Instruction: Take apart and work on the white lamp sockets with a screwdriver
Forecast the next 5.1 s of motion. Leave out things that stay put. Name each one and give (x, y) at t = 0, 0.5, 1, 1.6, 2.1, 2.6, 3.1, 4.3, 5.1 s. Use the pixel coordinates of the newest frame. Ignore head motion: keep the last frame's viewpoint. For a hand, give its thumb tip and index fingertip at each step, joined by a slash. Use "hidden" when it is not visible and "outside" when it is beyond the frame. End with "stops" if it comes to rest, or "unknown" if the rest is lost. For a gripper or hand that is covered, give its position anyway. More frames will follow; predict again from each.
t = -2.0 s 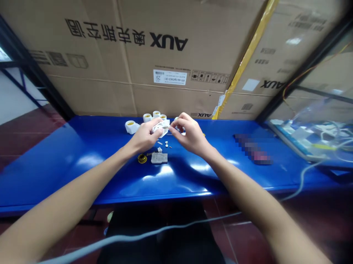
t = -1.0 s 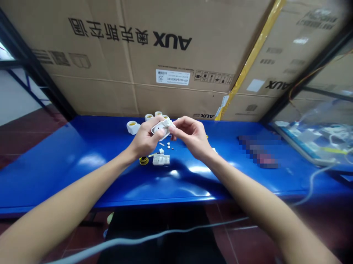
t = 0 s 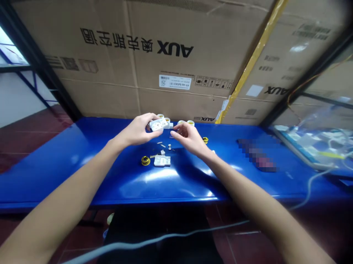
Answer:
white lamp socket body: (158, 125) (156, 122) (152, 122) (156, 120) (165, 124) (166, 128) (170, 130) (168, 129) (159, 118)
small white plastic insert: (163, 153) (163, 153) (161, 153) (163, 142) (173, 127) (176, 127) (177, 126) hidden hidden
left hand: (163, 133)/(161, 124) (162, 129)/(158, 121) (162, 125)/(156, 120) (156, 118)/(160, 114) (166, 126)/(166, 119) (173, 136)/(166, 126) (176, 139)/(167, 129) (176, 136)/(168, 128) (157, 118)/(161, 116)
right hand: (170, 132)/(173, 132) (171, 143)/(161, 144) (164, 153)/(162, 153) (164, 144)/(166, 140) (174, 128)/(176, 124) (177, 123)/(176, 124) (178, 123)/(178, 124) (177, 123)/(179, 130) (171, 131)/(174, 134)

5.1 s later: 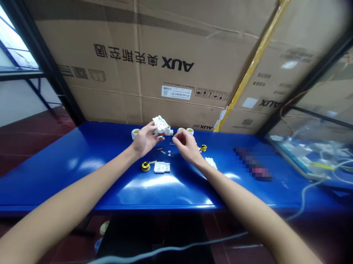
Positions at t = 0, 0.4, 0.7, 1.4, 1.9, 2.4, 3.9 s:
white lamp socket body: (161, 125) (152, 123) (156, 127) (161, 134) (167, 139) stops
thin metal contact strip: (153, 162) (153, 162) (157, 163) (180, 136) (174, 136) (172, 138) (172, 138)
left hand: (159, 126)/(162, 123) (149, 121)/(155, 122) (154, 120)/(161, 125) (159, 126)/(161, 131) (167, 129)/(171, 136) stops
right hand: (171, 138)/(174, 141) (163, 158)/(153, 162) (164, 162)/(160, 165) (172, 142)/(175, 136) (174, 136)/(176, 134) (172, 138)/(175, 139) (172, 138)/(170, 136)

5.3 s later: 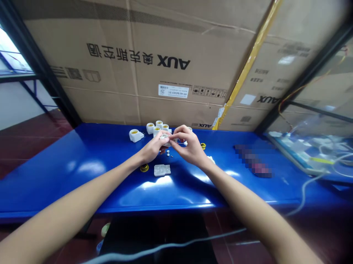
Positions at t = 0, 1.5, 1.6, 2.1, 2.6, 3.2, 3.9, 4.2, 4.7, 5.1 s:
white lamp socket body: (164, 139) (164, 137) (165, 137) (160, 133) (155, 128) (153, 133) (149, 147) (148, 150) stops
left hand: (171, 137)/(171, 139) (167, 133)/(167, 135) (169, 134)/(168, 136) (163, 132)/(163, 132) (157, 127)/(159, 125) (162, 141)/(159, 136) (152, 154)/(153, 144) (160, 141)/(156, 137) (158, 138)/(156, 140) (160, 140)/(161, 141)
right hand: (170, 140)/(168, 141) (172, 135)/(171, 134) (172, 135)/(172, 134) (170, 142)/(170, 143) (163, 151)/(161, 150) (170, 142)/(169, 145) (173, 142)/(171, 145) (173, 141)/(170, 142) (174, 148)/(166, 146) (160, 152)/(163, 152)

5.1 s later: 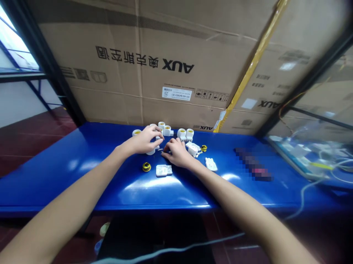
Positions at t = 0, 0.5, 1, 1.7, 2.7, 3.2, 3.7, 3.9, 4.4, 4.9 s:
small metal terminal block: (170, 152) (170, 152) (170, 152) (173, 135) (173, 138) (172, 141) (172, 142) (172, 143) (172, 142) (173, 151)
small silver screw: (163, 153) (168, 147) (174, 140) (176, 135) (174, 138) hidden hidden hidden hidden hidden
left hand: (163, 141)/(163, 141) (163, 142)/(163, 142) (168, 152)/(170, 153) (173, 139)/(171, 139) (173, 140)/(171, 140) (173, 142)/(171, 144) (174, 144)/(172, 145) (175, 145)/(173, 145) (176, 143)/(169, 147) (162, 143)/(162, 140)
right hand: (162, 153)/(165, 152) (171, 147)/(169, 150) (175, 141)/(175, 141) (175, 137)/(180, 137) (176, 138)/(174, 141) (174, 142)/(173, 145) (173, 143)/(174, 146) (171, 144)/(173, 145) (172, 143)/(173, 144) (174, 149)/(172, 149)

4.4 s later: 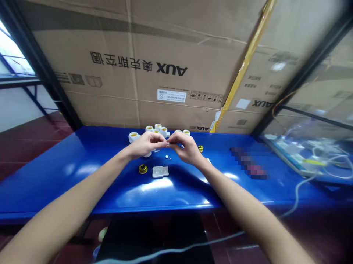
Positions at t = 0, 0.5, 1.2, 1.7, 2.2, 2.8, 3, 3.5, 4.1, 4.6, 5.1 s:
white lamp socket body: (148, 154) (148, 154) (148, 133) (149, 137) (160, 142) (162, 140) (162, 139) stops
small metal terminal block: (167, 143) (170, 152) stops
left hand: (171, 145)/(165, 148) (158, 145)/(158, 142) (156, 134)/(151, 133) (155, 128)/(156, 133) (161, 133)/(168, 138) (164, 133)/(169, 136) (163, 132)/(169, 135) (163, 133)/(166, 131) (167, 141)/(162, 131) (168, 142)/(163, 133) (165, 141)/(165, 130)
right hand: (167, 145)/(168, 146) (171, 150)/(169, 150) (155, 157)/(147, 157) (159, 147)/(158, 147) (168, 137)/(171, 138) (169, 139)/(171, 137) (170, 139)/(169, 138) (168, 139)/(170, 139) (170, 140)/(169, 140) (170, 140)/(168, 141) (178, 131)/(175, 133)

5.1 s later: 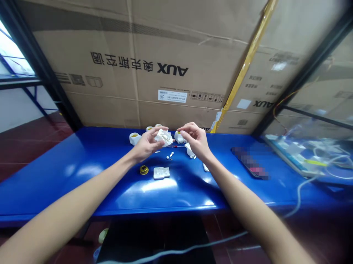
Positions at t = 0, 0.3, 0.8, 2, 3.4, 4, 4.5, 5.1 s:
white lamp socket body: (164, 138) (163, 141) (157, 151) (145, 153) (145, 153) hidden hidden hidden
small metal terminal block: (168, 157) (168, 157) (168, 157) (165, 149) (159, 132) (167, 137) stops
small silver screw: (158, 152) (158, 152) (158, 152) (158, 152) (158, 147) (169, 137) stops
left hand: (167, 142)/(167, 130) (166, 147)/(164, 137) (161, 157)/(162, 147) unknown
right hand: (179, 132)/(177, 133) (178, 143)/(173, 142) (175, 152)/(168, 153) (163, 150)/(166, 149) (170, 151)/(159, 150) (168, 138)/(168, 139) (168, 140)/(164, 139) (166, 140)/(168, 139)

